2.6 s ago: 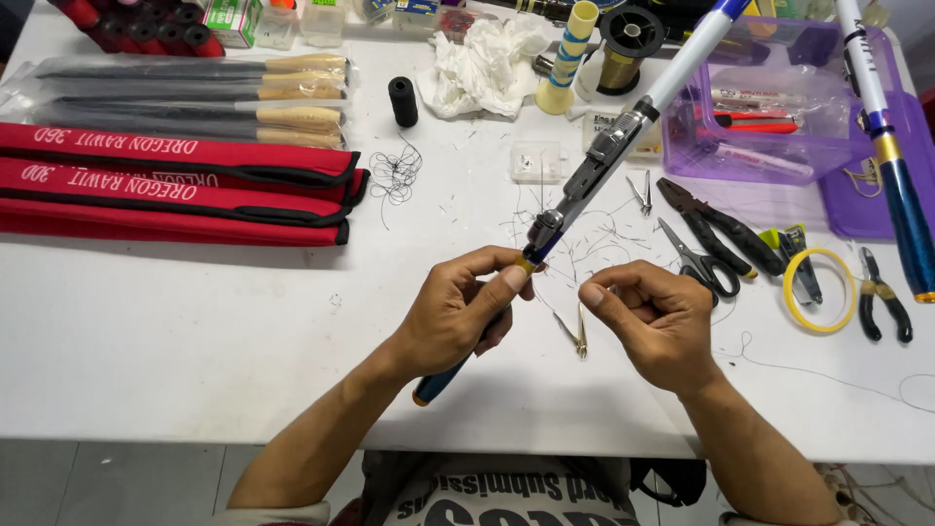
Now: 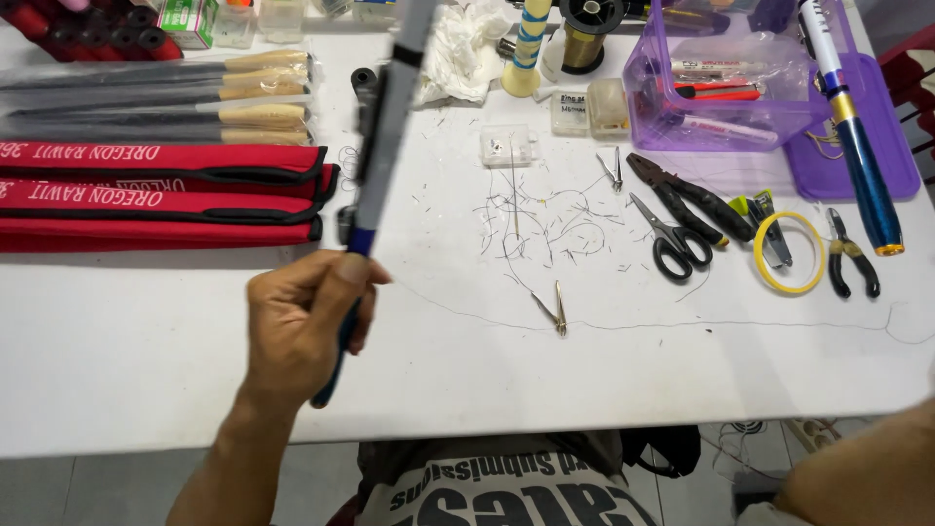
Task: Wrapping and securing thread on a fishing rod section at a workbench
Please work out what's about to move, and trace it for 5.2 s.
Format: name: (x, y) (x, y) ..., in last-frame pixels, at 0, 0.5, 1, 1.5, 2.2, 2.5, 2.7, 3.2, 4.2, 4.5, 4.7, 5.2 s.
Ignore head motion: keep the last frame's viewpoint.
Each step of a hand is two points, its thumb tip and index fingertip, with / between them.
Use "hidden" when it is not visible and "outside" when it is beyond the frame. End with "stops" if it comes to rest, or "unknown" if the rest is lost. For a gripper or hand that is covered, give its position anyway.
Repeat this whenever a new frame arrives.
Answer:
white fishing rod with blue handle: (374, 183) (526, 174) (519, 170) (520, 170) (518, 166) (527, 167) (518, 167) (525, 170) stops
long strand of black thread: (643, 324) (720, 318) (733, 304) (733, 300) stops
left hand: (360, 263)/(388, 286) (492, 231)/(506, 261) (501, 262)/(476, 236) (493, 257)/(485, 241) (499, 262)/(487, 226) (489, 252)/(498, 237) (476, 238)/(505, 236) (498, 262)/(492, 235) (471, 236)/(505, 240) (496, 263)/(497, 232) (493, 263)/(505, 244) (484, 247)/(506, 235)
right hand: outside/(875, 234) (556, 258)/(524, 249) (574, 266)/(571, 264) (584, 272)/(581, 268) (585, 267)/(578, 265) (585, 268)/(581, 262) (584, 267)/(582, 261) (581, 270)/(580, 264) (581, 269)/(578, 265) stops

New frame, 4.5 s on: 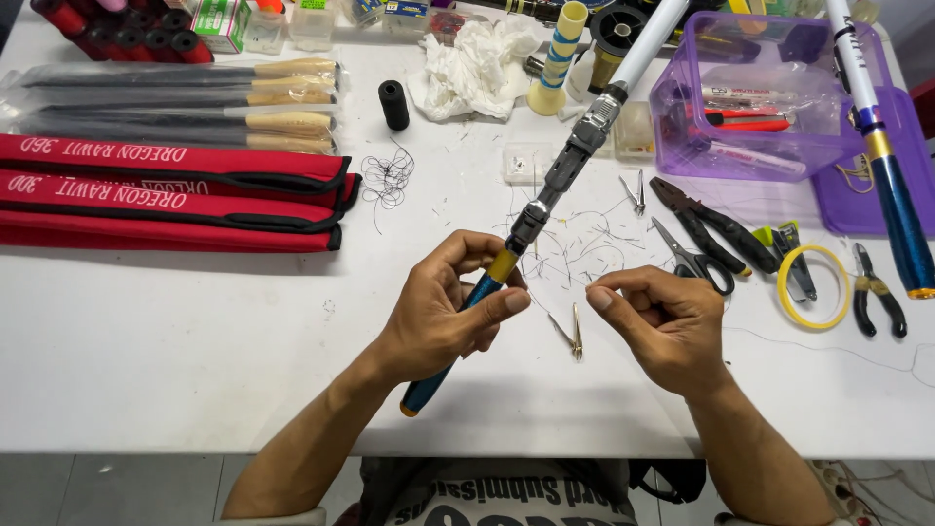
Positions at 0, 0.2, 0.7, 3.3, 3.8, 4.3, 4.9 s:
white fishing rod with blue handle: (549, 197) (554, 204) (552, 199) (60, 356) (89, 255) (295, 196) (219, 171)
long strand of black thread: (760, 336) (758, 337) (756, 335) (504, 348) (507, 360) (502, 379) (537, 311)
left hand: (514, 288)/(516, 255) (511, 288)/(524, 269) (502, 271)/(525, 258) (34, 322)/(72, 320) (100, 305)/(147, 324) (283, 270)/(314, 284) (215, 227)/(239, 254)

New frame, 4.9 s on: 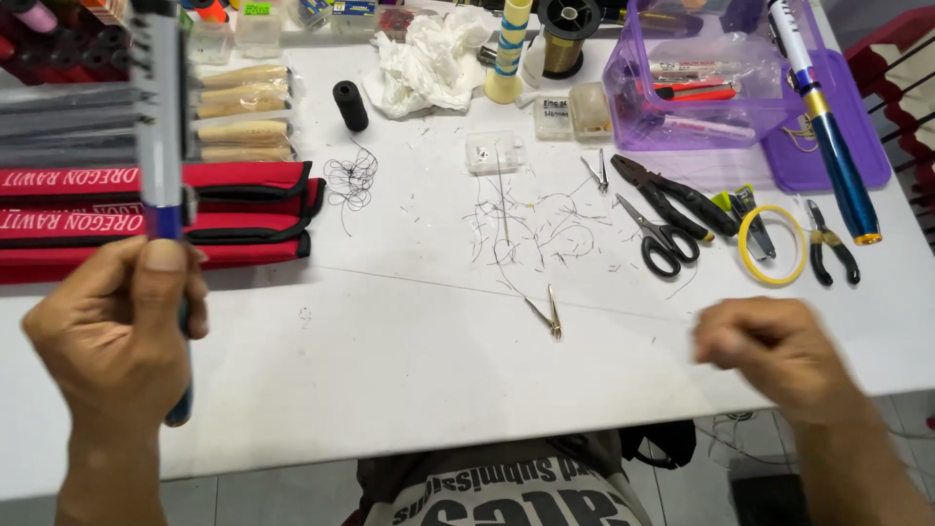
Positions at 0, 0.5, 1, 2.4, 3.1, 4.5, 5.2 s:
white fishing rod with blue handle: (162, 183) (157, 206) (390, 189) (485, 181) (486, 178) (504, 188) (494, 179)
long strand of black thread: (511, 295) (574, 308) (620, 325) (705, 330) stops
left hand: (164, 241)/(196, 267) (173, 270)/(206, 301) (368, 262)/(388, 277) (469, 268)/(460, 258) (463, 259)/(463, 251) (458, 258)/(490, 260) (472, 271)/(456, 252)

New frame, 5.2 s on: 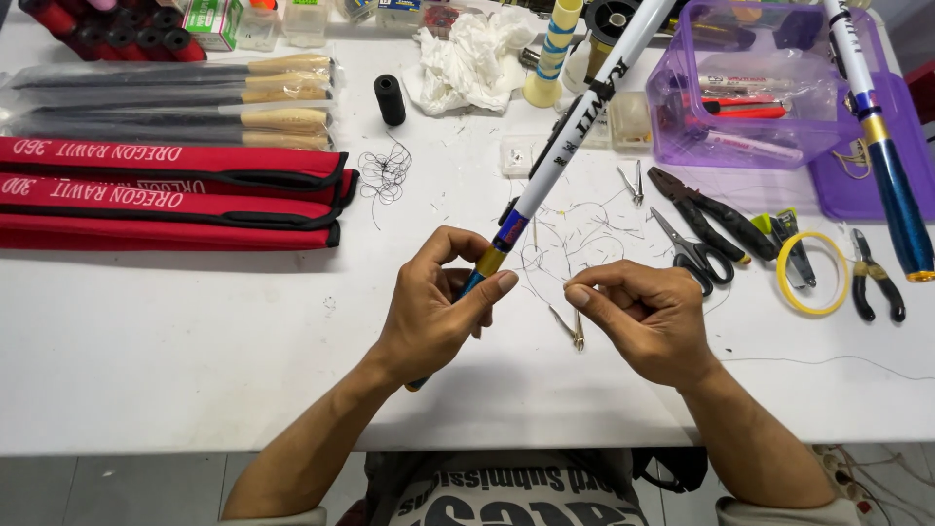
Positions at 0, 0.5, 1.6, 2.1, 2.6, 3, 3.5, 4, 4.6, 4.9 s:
white fishing rod with blue handle: (538, 187) (549, 195) (561, 196) (558, 196) (551, 197) (565, 204) (564, 207) (529, 208) (277, 170) (209, 203)
long strand of black thread: (745, 358) (747, 357) (750, 350) (745, 350) (744, 357) (745, 358) (746, 361) (736, 364) (602, 297) (616, 306)
left hand: (507, 277)/(491, 257) (493, 268)/(524, 272) (501, 271)/(530, 269) (501, 272)/(526, 268) (515, 290)/(509, 264) (499, 275)/(529, 278) (512, 288)/(531, 286) (492, 262)/(509, 288) (278, 234)/(310, 259) (219, 262)/(258, 290)
right hand: (576, 295)/(572, 292) (577, 295)/(573, 292) (578, 294)/(573, 291) (580, 295)/(577, 291) (576, 296)/(572, 293) (575, 298)/(572, 295) (574, 299)/(569, 297) (558, 307)/(551, 308) (924, 362)/(903, 364) unknown

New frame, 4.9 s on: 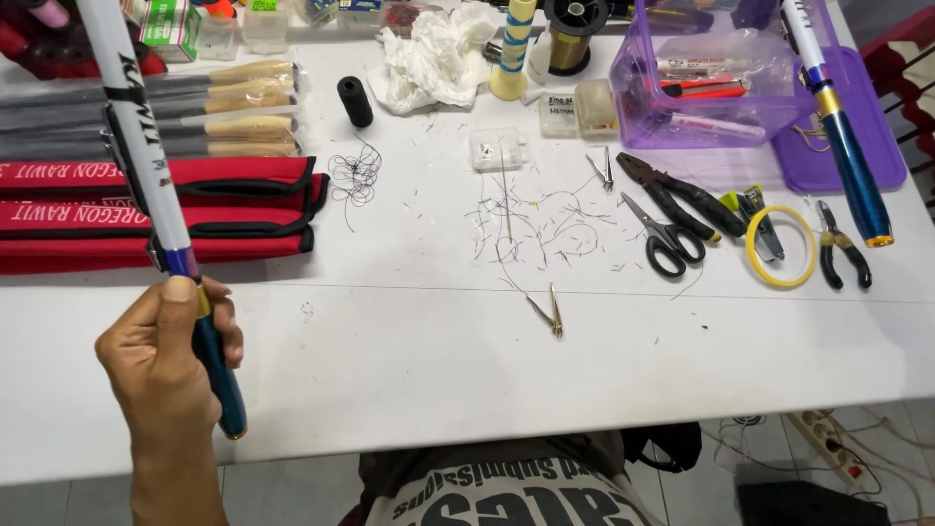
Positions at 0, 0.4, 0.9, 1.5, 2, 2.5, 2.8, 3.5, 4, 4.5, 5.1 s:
white fishing rod with blue handle: (165, 216) (301, 208) (476, 194) (484, 179) (481, 173) (491, 172) (492, 176) (501, 178) (500, 176) (499, 181) (506, 183)
long strand of black thread: (584, 292) (581, 298) (622, 317) (687, 328) (695, 320) stops
left hand: (179, 275)/(224, 301) (298, 274)/(329, 294) (443, 256)/(465, 279) (458, 243)/(475, 255) (469, 258)/(461, 246) (457, 251)/(476, 240) (472, 267)/(471, 247) (484, 283)/(475, 249) (454, 251)/(489, 252) (464, 261)/(487, 253) (480, 276)/(477, 257)

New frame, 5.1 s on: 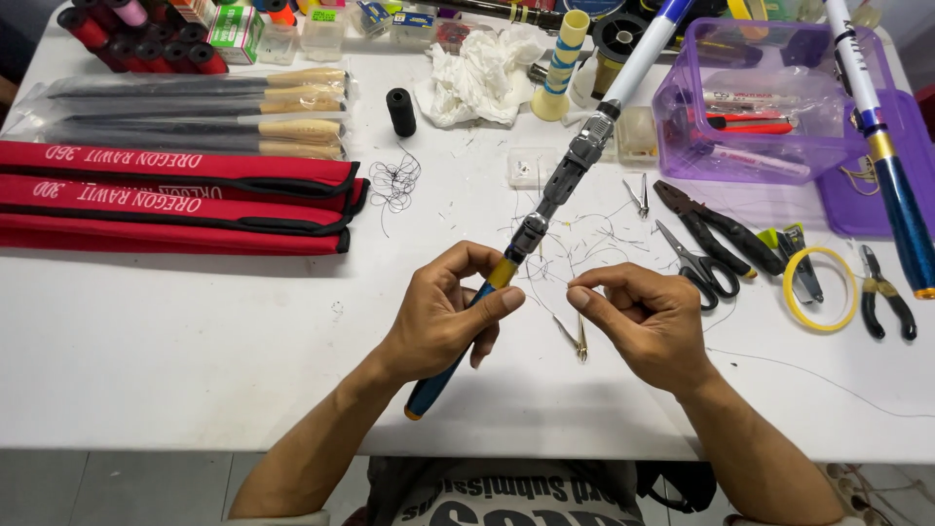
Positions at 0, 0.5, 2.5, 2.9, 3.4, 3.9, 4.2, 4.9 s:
white fishing rod with blue handle: (549, 202) (553, 200) (529, 216) (555, 202) (578, 200) (572, 203) (574, 203) (566, 205)
long strand of black thread: (738, 354) (741, 353) (704, 371) (743, 377) (762, 386) (793, 416) (565, 281) (564, 277)
left hand: (516, 291)/(514, 271) (500, 268)/(530, 278) (499, 276)/(509, 315) (525, 254)/(535, 289) (542, 297)/(517, 275) (536, 292)/(526, 276) (525, 277)/(539, 275) (531, 289)/(530, 271)
right hand: (577, 295)/(576, 288) (576, 297)/(576, 290) outside (570, 271)/(527, 258) (583, 289)/(576, 286) stops

